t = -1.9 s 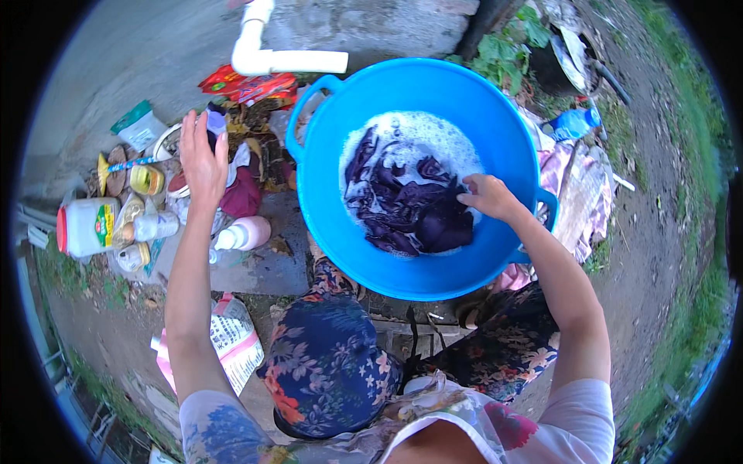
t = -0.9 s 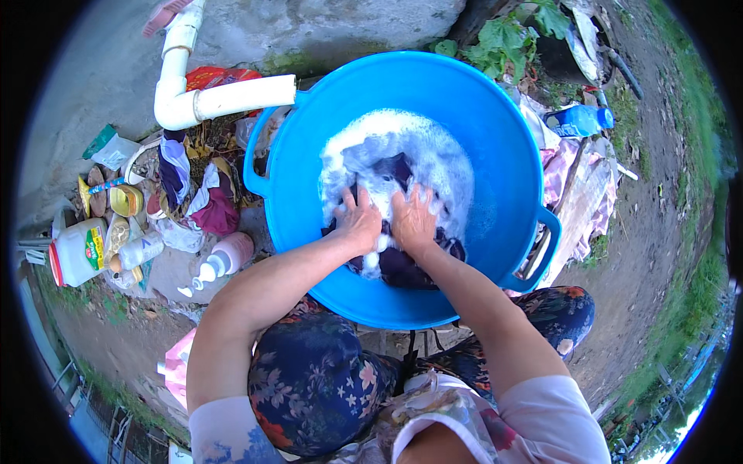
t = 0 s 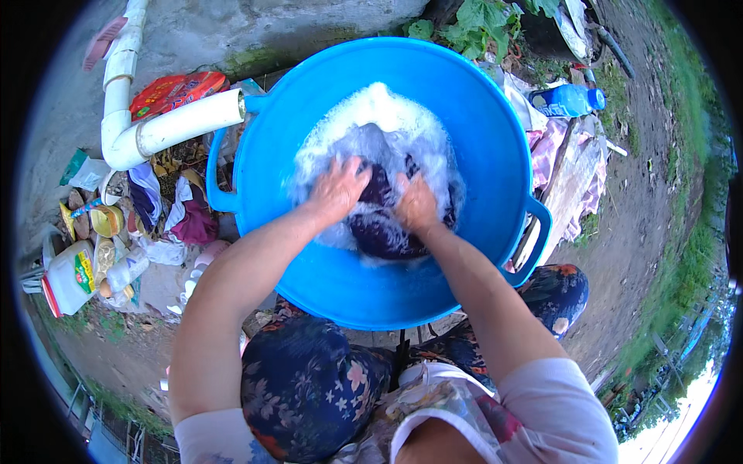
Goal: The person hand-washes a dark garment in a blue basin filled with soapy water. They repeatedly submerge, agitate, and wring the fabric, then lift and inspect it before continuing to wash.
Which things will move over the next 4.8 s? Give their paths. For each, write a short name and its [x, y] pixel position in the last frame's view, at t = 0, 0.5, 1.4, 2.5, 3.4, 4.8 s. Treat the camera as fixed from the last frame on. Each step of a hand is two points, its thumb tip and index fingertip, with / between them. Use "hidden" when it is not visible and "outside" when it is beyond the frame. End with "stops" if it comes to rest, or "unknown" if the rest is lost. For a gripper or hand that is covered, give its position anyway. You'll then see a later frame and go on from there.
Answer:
dark purple garment: [383, 209] [412, 207] [355, 192] [373, 192] [364, 157] [452, 183]
left hand: [352, 204]/[361, 171] [385, 258]/[393, 199] [300, 122]/[324, 122] [326, 141]/[286, 110] [308, 127]/[314, 113] [306, 141]/[308, 119]
right hand: [387, 207]/[392, 186] [402, 204]/[417, 174] [387, 202]/[395, 177] [426, 190]/[433, 174] [434, 111]/[436, 97] [643, 173]/[649, 162]

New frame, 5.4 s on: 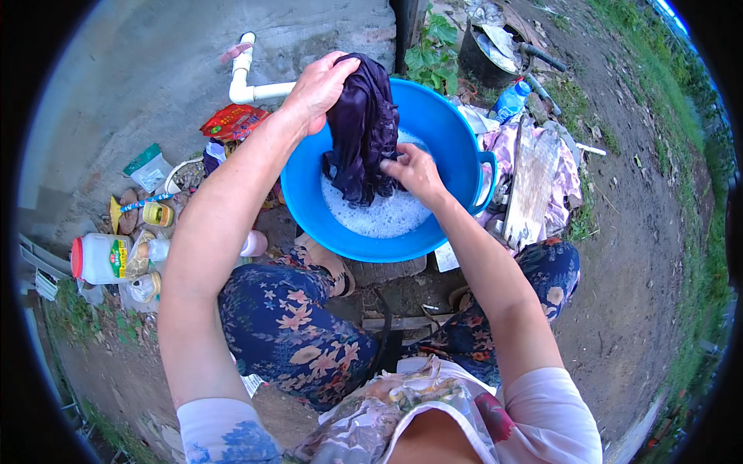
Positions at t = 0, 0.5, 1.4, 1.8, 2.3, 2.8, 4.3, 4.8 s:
dark purple garment: [362, 128] [377, 118] [393, 137] [356, 164] [351, 164] [351, 183] [380, 172] [377, 180]
left hand: [354, 59]/[361, 61] [317, 67]/[323, 70] [346, 92]/[356, 96] [315, 111]/[326, 115] [306, 115]/[313, 120] [375, 166]/[372, 140] [374, 139]/[386, 134] [381, 155]/[378, 144]
right hand: [385, 165]/[394, 151] [454, 60]/[446, 65] [460, 82]/[465, 78] [380, 205]/[385, 206] [401, 168]/[408, 166] [392, 130]/[394, 131] [398, 160]/[411, 161] [386, 164]/[398, 155]

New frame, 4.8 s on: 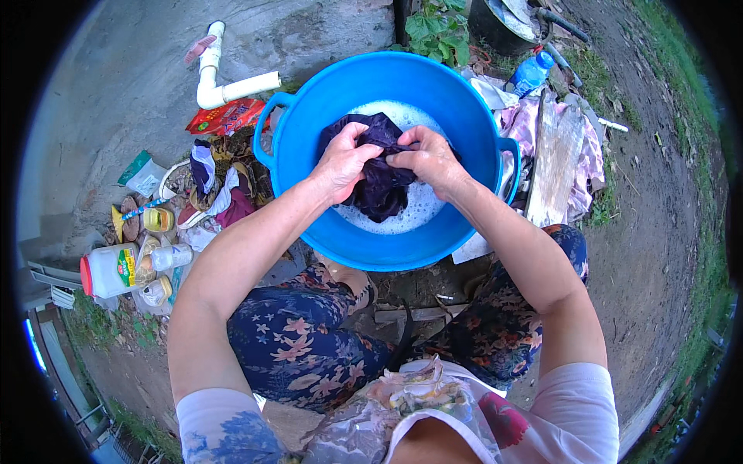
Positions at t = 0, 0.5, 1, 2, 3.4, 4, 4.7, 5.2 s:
dark purple garment: [377, 174] [379, 172] [380, 171] [380, 174] [387, 163] [385, 174] [357, 159] [396, 180]
small white scrap: hidden hidden hidden [404, 167] [426, 145] hidden hidden hidden
left hand: [380, 146]/[377, 132] [383, 157]/[379, 144] [382, 148]/[388, 138] [395, 139]/[400, 134] [381, 161]/[382, 120] [388, 175]/[416, 136] [347, 106]/[334, 86] [364, 210]/[362, 208]
right hand: [387, 156]/[400, 143] [397, 153]/[397, 149] [401, 153]/[406, 155] [412, 156]/[413, 148] [436, 148]/[436, 134] [420, 166]/[397, 108] [390, 150]/[387, 133] [450, 230]/[448, 222]

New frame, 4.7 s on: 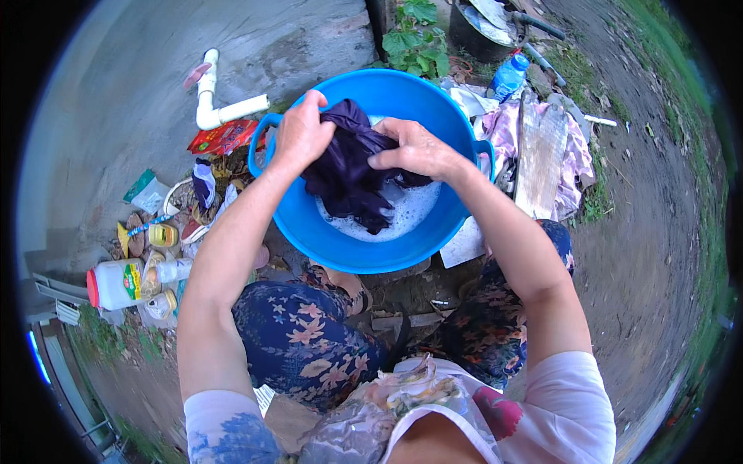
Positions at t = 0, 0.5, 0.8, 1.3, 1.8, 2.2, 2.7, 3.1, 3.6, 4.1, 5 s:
dark purple garment: [351, 168] [389, 187] [395, 192] [378, 162] [300, 90] [454, 23] [378, 171] [370, 174] [411, 124] [404, 187] [394, 205]
left hand: [340, 121]/[328, 103] [360, 216]/[359, 214] [350, 199]/[345, 175] [332, 108]/[340, 96] [282, 137]/[316, 159] [335, 115]/[389, 108] [394, 129]/[400, 118] [424, 215]/[413, 214] [373, 94]/[414, 107] [406, 216]/[379, 175] [384, 223]/[379, 204]
right hand: [379, 159]/[377, 143] [441, 230]/[438, 223] [451, 232]/[442, 229] [435, 152]/[423, 111] outside unknown

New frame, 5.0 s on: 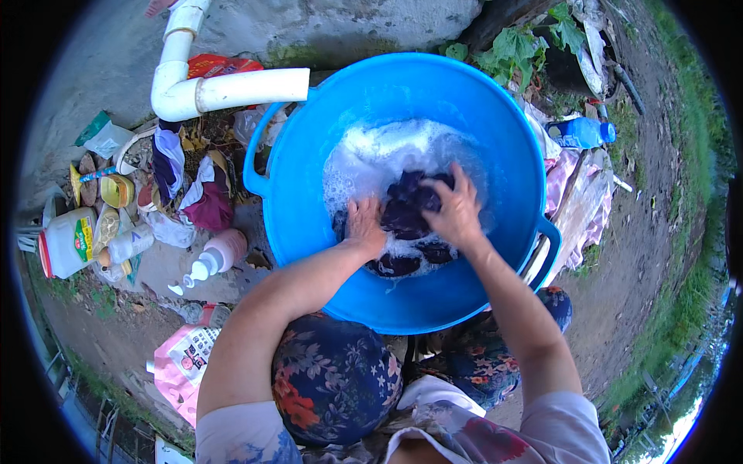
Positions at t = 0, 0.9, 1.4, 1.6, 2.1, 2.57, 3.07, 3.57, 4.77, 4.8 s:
dark purple garment: [406, 218] [397, 213] [406, 220] [410, 216] [397, 221] [391, 229] [402, 230] [409, 216] [422, 193] [421, 194]
left hand: [388, 232]/[385, 203] [386, 235]/[384, 199] [387, 234]/[379, 206] [392, 225]/[389, 186] [392, 230]/[385, 193] [402, 224]/[402, 195] [386, 223]/[385, 197] [391, 223]/[387, 194] [405, 200]/[378, 169] [404, 200]/[371, 166]
right hand: [423, 214]/[423, 185] [377, 164]/[395, 146] [369, 207]/[382, 185] [406, 145]/[413, 141] [380, 180]/[398, 160] [376, 212]/[390, 187] [394, 225]/[407, 202] [429, 180]/[434, 159] [424, 138]/[448, 126] [420, 137]/[446, 123]

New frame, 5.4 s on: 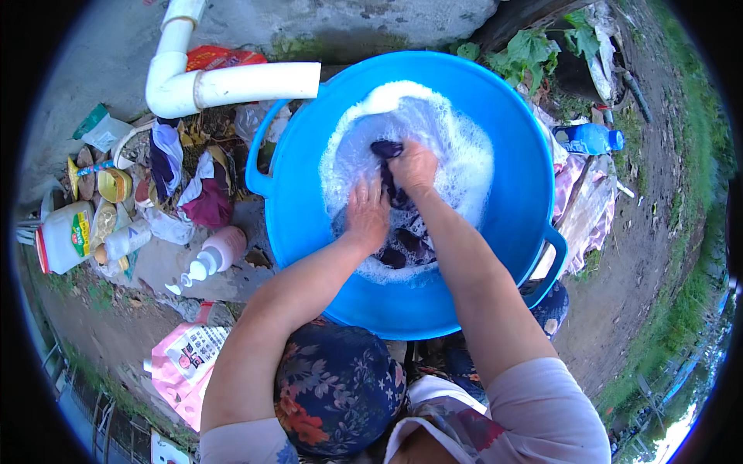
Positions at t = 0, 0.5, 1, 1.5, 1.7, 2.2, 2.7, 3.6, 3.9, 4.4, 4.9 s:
dark purple garment: [398, 206] [392, 229] [392, 230] [392, 234] [411, 200] [415, 213] [406, 211] [397, 230] [408, 219] [412, 213] [420, 205]
left hand: [379, 209]/[383, 180] [379, 211]/[382, 184] [383, 218]/[385, 187] [384, 218]/[383, 190] [404, 213]/[386, 163] [403, 225]/[399, 175] [385, 209]/[387, 186] [387, 217]/[386, 192] [384, 213]/[388, 192] [386, 208]/[387, 184] [404, 201]/[401, 179]
right hand: [389, 156]/[396, 150] [379, 175]/[387, 161] [375, 197]/[387, 177] [389, 215]/[396, 190] [414, 134]/[419, 136] [426, 171]/[444, 159] [406, 152]/[417, 147] [384, 177]/[396, 169] [419, 161]/[428, 163] [423, 146]/[430, 143] [429, 136]/[433, 148]

